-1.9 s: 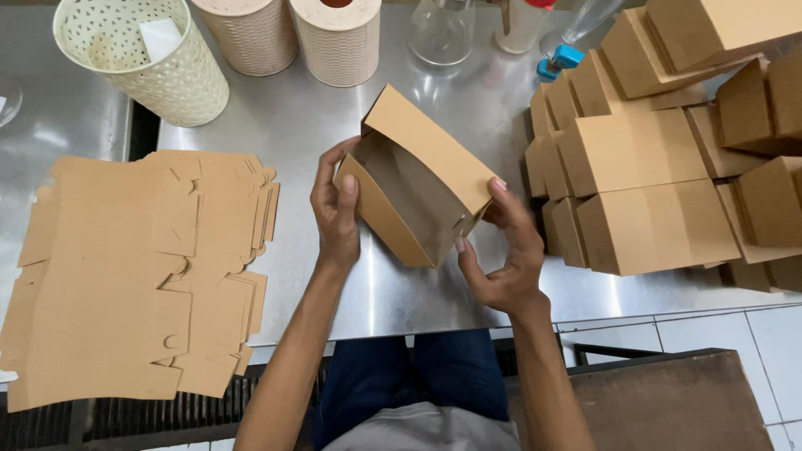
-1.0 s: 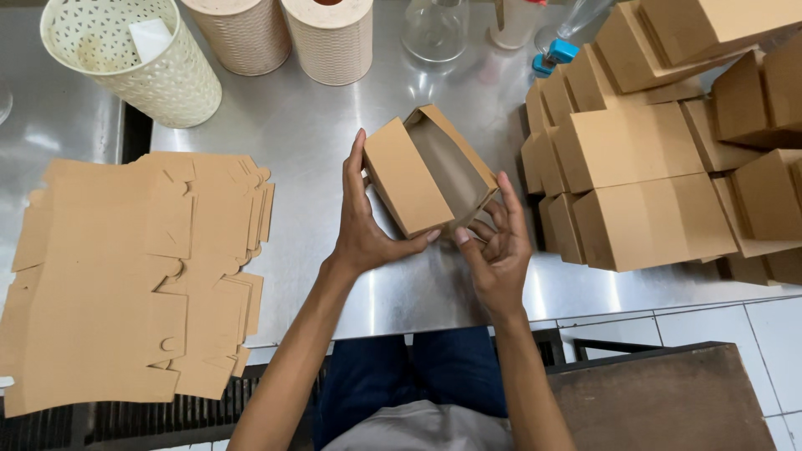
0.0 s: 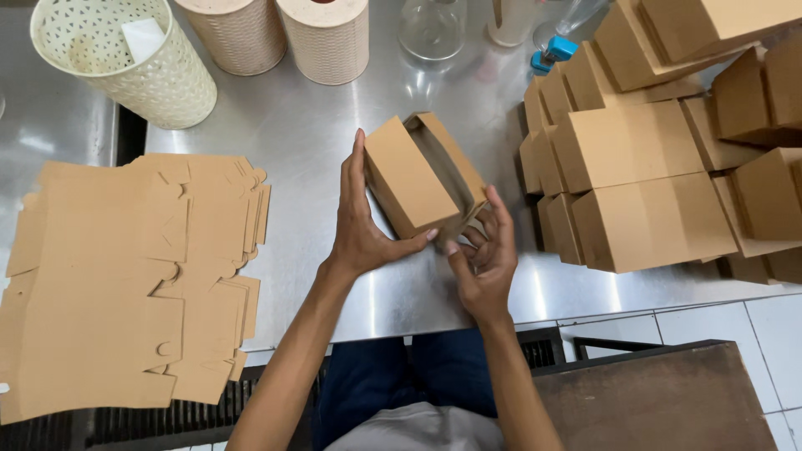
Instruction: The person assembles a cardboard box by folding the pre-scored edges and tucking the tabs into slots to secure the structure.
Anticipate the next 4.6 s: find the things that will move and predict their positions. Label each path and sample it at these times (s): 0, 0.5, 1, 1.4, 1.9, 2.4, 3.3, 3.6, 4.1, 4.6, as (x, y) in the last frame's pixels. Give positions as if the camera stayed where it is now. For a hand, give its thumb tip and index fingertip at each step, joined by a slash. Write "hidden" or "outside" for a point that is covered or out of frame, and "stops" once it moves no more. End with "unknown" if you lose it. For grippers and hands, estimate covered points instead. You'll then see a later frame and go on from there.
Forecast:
folded brown cardboard box: (424, 178) (425, 180) (428, 184) (434, 188) (432, 190) (437, 204) (452, 256) (458, 270) (454, 271) (444, 263)
left hand: (436, 232)/(354, 128) (439, 238)/(364, 132) (450, 244)/(423, 161) (450, 247)/(432, 173) (451, 246)/(429, 170) (447, 270)/(404, 154) (465, 339)/(458, 253) (462, 368)/(457, 286) (460, 358)/(450, 259) (459, 347)/(437, 216)
right hand: (450, 243)/(495, 187) (441, 253)/(484, 203) (446, 248)/(478, 220) (465, 240)/(479, 224) (467, 244)/(481, 227) (457, 253)/(484, 220) (482, 263)/(514, 213) (495, 275)/(533, 227) (471, 284)/(511, 231) (465, 281)/(479, 217)

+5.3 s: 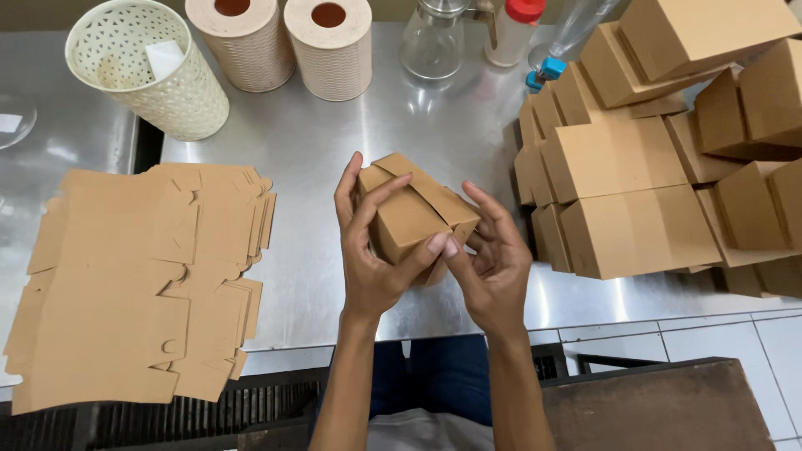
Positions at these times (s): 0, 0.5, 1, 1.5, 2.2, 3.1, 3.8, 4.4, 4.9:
folded brown cardboard box: (416, 213) (419, 223) (420, 222) (398, 222) (434, 342) (566, 187) (614, 161) (631, 139) (631, 139)
left hand: (447, 243)/(409, 180) (437, 264)/(410, 222) (447, 262)/(419, 218) (392, 267)/(379, 172) (417, 358)/(410, 296) (583, 252)/(604, 203) (619, 196)/(632, 127) (478, 213)/(457, 151) (231, 279)/(170, 251)
right hand: (446, 242)/(469, 186) (462, 257)/(470, 223) (461, 264)/(467, 231) (417, 289)/(421, 253) (497, 371)/(495, 298) (659, 241)/(743, 202) (653, 212)/(685, 164) (587, 260)/(594, 225) (405, 280)/(402, 237)

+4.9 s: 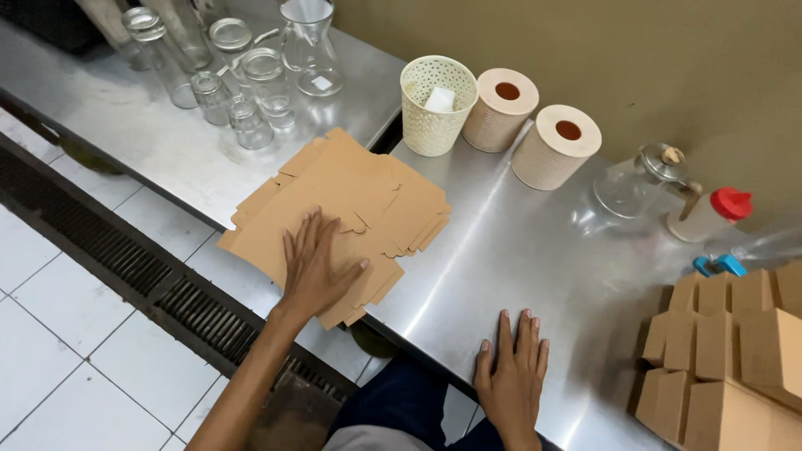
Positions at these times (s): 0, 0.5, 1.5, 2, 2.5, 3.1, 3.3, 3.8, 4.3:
flat die-cut cardboard box blank: (320, 215) (320, 215) (286, 237) (285, 249) (258, 223) (278, 115) (272, 102) (120, 89) (423, 166)
flat die-cut cardboard box blank: hidden hidden hidden hidden (355, 232) (355, 232) (355, 232) (329, 246) (245, 270)
left hand: (364, 263)/(339, 220) (355, 232)/(330, 210) (320, 235)/(336, 215) (334, 228)/(342, 231) (245, 207)/(243, 197) (179, 143)/(171, 137) (179, 109)/(174, 109) outside (332, 122)/(330, 122)
right hand: (487, 348)/(505, 312) (471, 352)/(487, 320) (470, 355)/(484, 324) (472, 358)/(486, 328) (474, 358)/(488, 327) (482, 356)/(486, 331) (442, 331)/(448, 300) (355, 284)/(347, 256) (541, 236)/(532, 217)

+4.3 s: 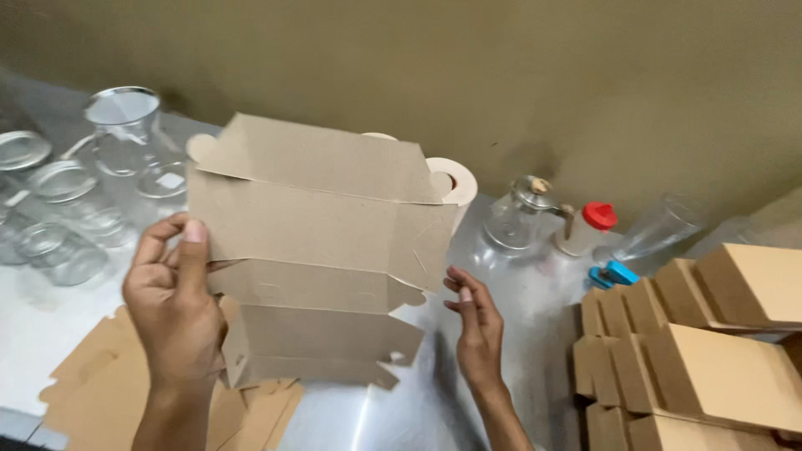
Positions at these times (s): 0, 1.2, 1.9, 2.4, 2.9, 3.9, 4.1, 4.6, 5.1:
flat die-cut cardboard box blank: (320, 251) (440, 300) (456, 311) (461, 314) (460, 336) stops
left hand: (193, 226)/(193, 224) (424, 249)/(418, 227) (432, 257)/(443, 249) (432, 262)/(438, 251) (450, 263)/(445, 263) (446, 288)/(452, 285) (449, 293)/(454, 285) (452, 296)/(456, 277) (456, 297)/(457, 277)
right hand: (466, 291)/(453, 271) (493, 272)/(504, 245) (486, 275)/(488, 268) (495, 282)/(493, 273) (488, 280)/(488, 275) (468, 304)/(460, 274) stops

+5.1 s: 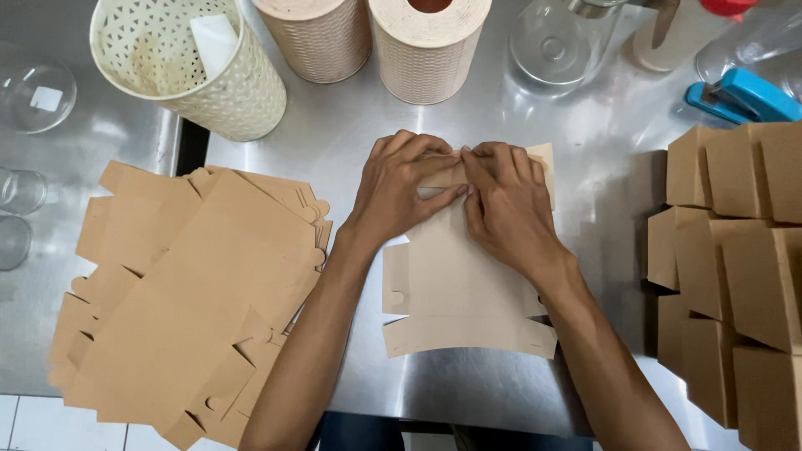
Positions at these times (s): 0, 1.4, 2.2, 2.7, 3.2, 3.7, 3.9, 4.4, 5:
left hand: (462, 193)/(460, 163) (454, 184)/(455, 159) (412, 135)/(411, 124) (456, 184)/(467, 164) (463, 208)/(465, 156) (474, 214)/(483, 157) (479, 216)/(477, 162) (480, 217)/(482, 164) (478, 226)/(482, 165)
right hand: (475, 192)/(462, 158) (471, 202)/(476, 151) (504, 159)/(516, 124) (519, 140)/(523, 137) (508, 153)/(522, 114) (515, 152)/(498, 118) (521, 154)/(501, 142) (493, 165)/(488, 171) (497, 159)/(484, 143)

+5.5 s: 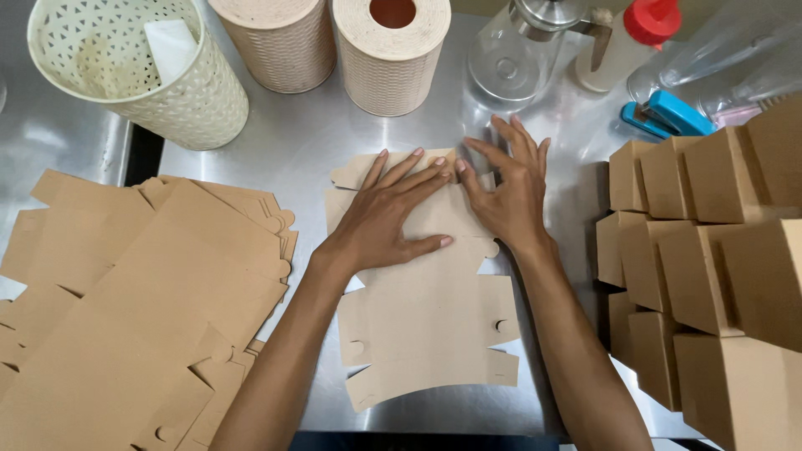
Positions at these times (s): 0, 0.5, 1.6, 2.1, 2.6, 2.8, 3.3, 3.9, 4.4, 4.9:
left hand: (449, 243)/(451, 175) (456, 253)/(458, 185) (457, 252)/(460, 186) (458, 252)/(459, 188) (457, 251)/(459, 179) (459, 251)/(457, 180) (458, 242)/(453, 180) (357, 147)/(361, 160) (371, 185)/(370, 163) (367, 190)/(377, 177)
right hand: (458, 163)/(464, 142) (457, 159)/(494, 128) (462, 152)/(495, 126) (464, 150)/(495, 126) (460, 165)/(492, 124) (461, 165)/(495, 122) (457, 185)/(496, 123) stops

